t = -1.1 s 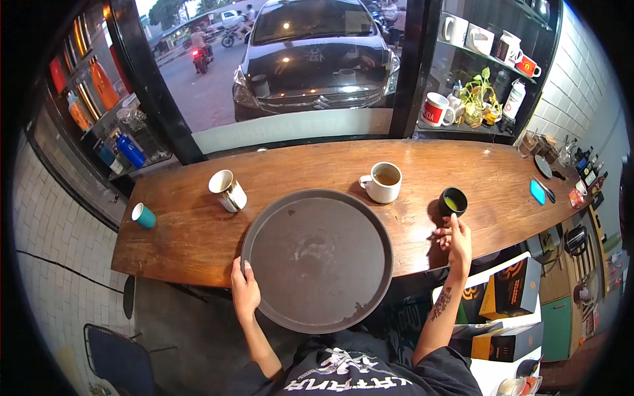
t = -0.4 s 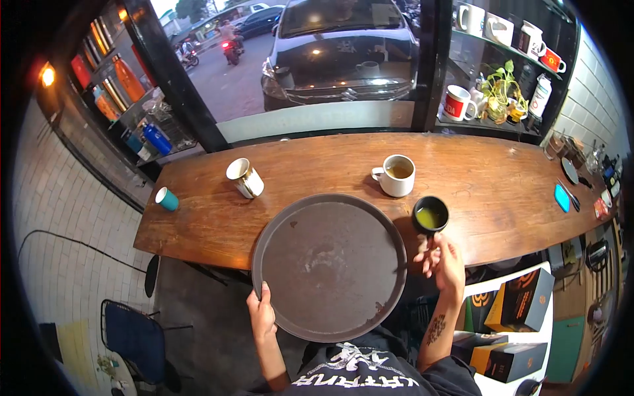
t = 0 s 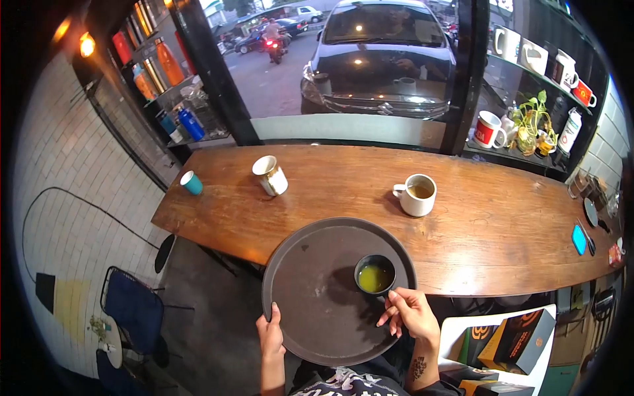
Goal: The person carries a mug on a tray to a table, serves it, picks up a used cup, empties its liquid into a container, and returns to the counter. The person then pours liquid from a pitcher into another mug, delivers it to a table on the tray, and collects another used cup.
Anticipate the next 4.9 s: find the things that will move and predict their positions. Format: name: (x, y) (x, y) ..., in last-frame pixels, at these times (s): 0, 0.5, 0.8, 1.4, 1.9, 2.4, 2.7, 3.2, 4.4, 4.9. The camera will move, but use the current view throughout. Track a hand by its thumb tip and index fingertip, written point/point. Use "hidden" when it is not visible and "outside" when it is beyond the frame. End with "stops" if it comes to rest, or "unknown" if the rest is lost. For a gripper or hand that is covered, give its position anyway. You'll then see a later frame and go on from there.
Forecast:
round dark brown tray: (339, 291) (272, 325) (213, 341) (181, 330) (191, 312) (214, 316) (216, 317) (212, 313) (193, 343) outside
small black cup: (374, 275) (284, 322) (219, 338) (177, 314) (187, 270) (233, 257) (251, 251) hidden (162, 319) outside
left hand: (274, 303)/(282, 302) (219, 342)/(228, 344) (179, 360)/(189, 361) (164, 352)/(173, 353) (175, 328)/(184, 335) (195, 328)/(203, 340) (199, 330)/(205, 336) (197, 326)/(202, 333) (187, 370)/(202, 373) outside
right hand: (392, 292)/(387, 308) (299, 340)/(298, 350) (228, 352)/(232, 358) (183, 318)/(186, 325) (189, 272)/(193, 278) (235, 261)/(235, 264) (250, 253)/(253, 253) (236, 250)/(238, 248) (162, 313)/(168, 315) outside

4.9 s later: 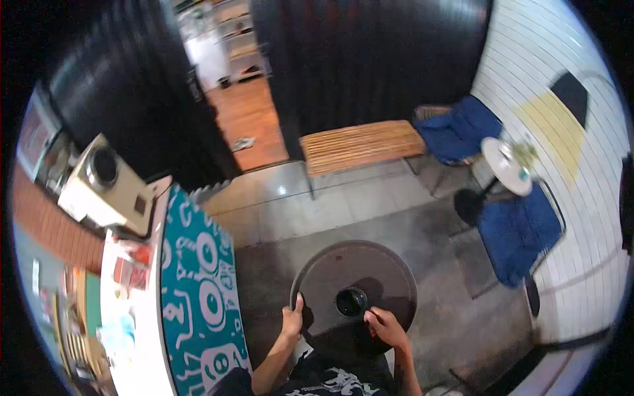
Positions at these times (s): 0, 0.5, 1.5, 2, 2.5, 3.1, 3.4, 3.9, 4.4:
round dark brown tray: (354, 298) (264, 213) (203, 136) (178, 124) (152, 138) (119, 165) (107, 180) (91, 205) (76, 244)
small black cup: (351, 302) (262, 216) (204, 138) (179, 124) (153, 138) (121, 163) (108, 178) (93, 202) (77, 241)
left hand: (301, 294)/(300, 304) (223, 234)/(233, 240) (178, 153)/(183, 163) (162, 137)/(168, 141) (141, 154)/(147, 154) (112, 177)/(117, 176) (103, 192)/(109, 190) (90, 213)/(95, 210) (74, 254)/(80, 252)
right hand: (367, 313)/(368, 321) (281, 177)/(283, 175) (216, 110)/(222, 114) (185, 106)/(187, 110) (154, 125)/(157, 127) (119, 153)/(122, 156) (103, 172)/(105, 176) (86, 201)/(88, 203) (72, 237)/(74, 240)

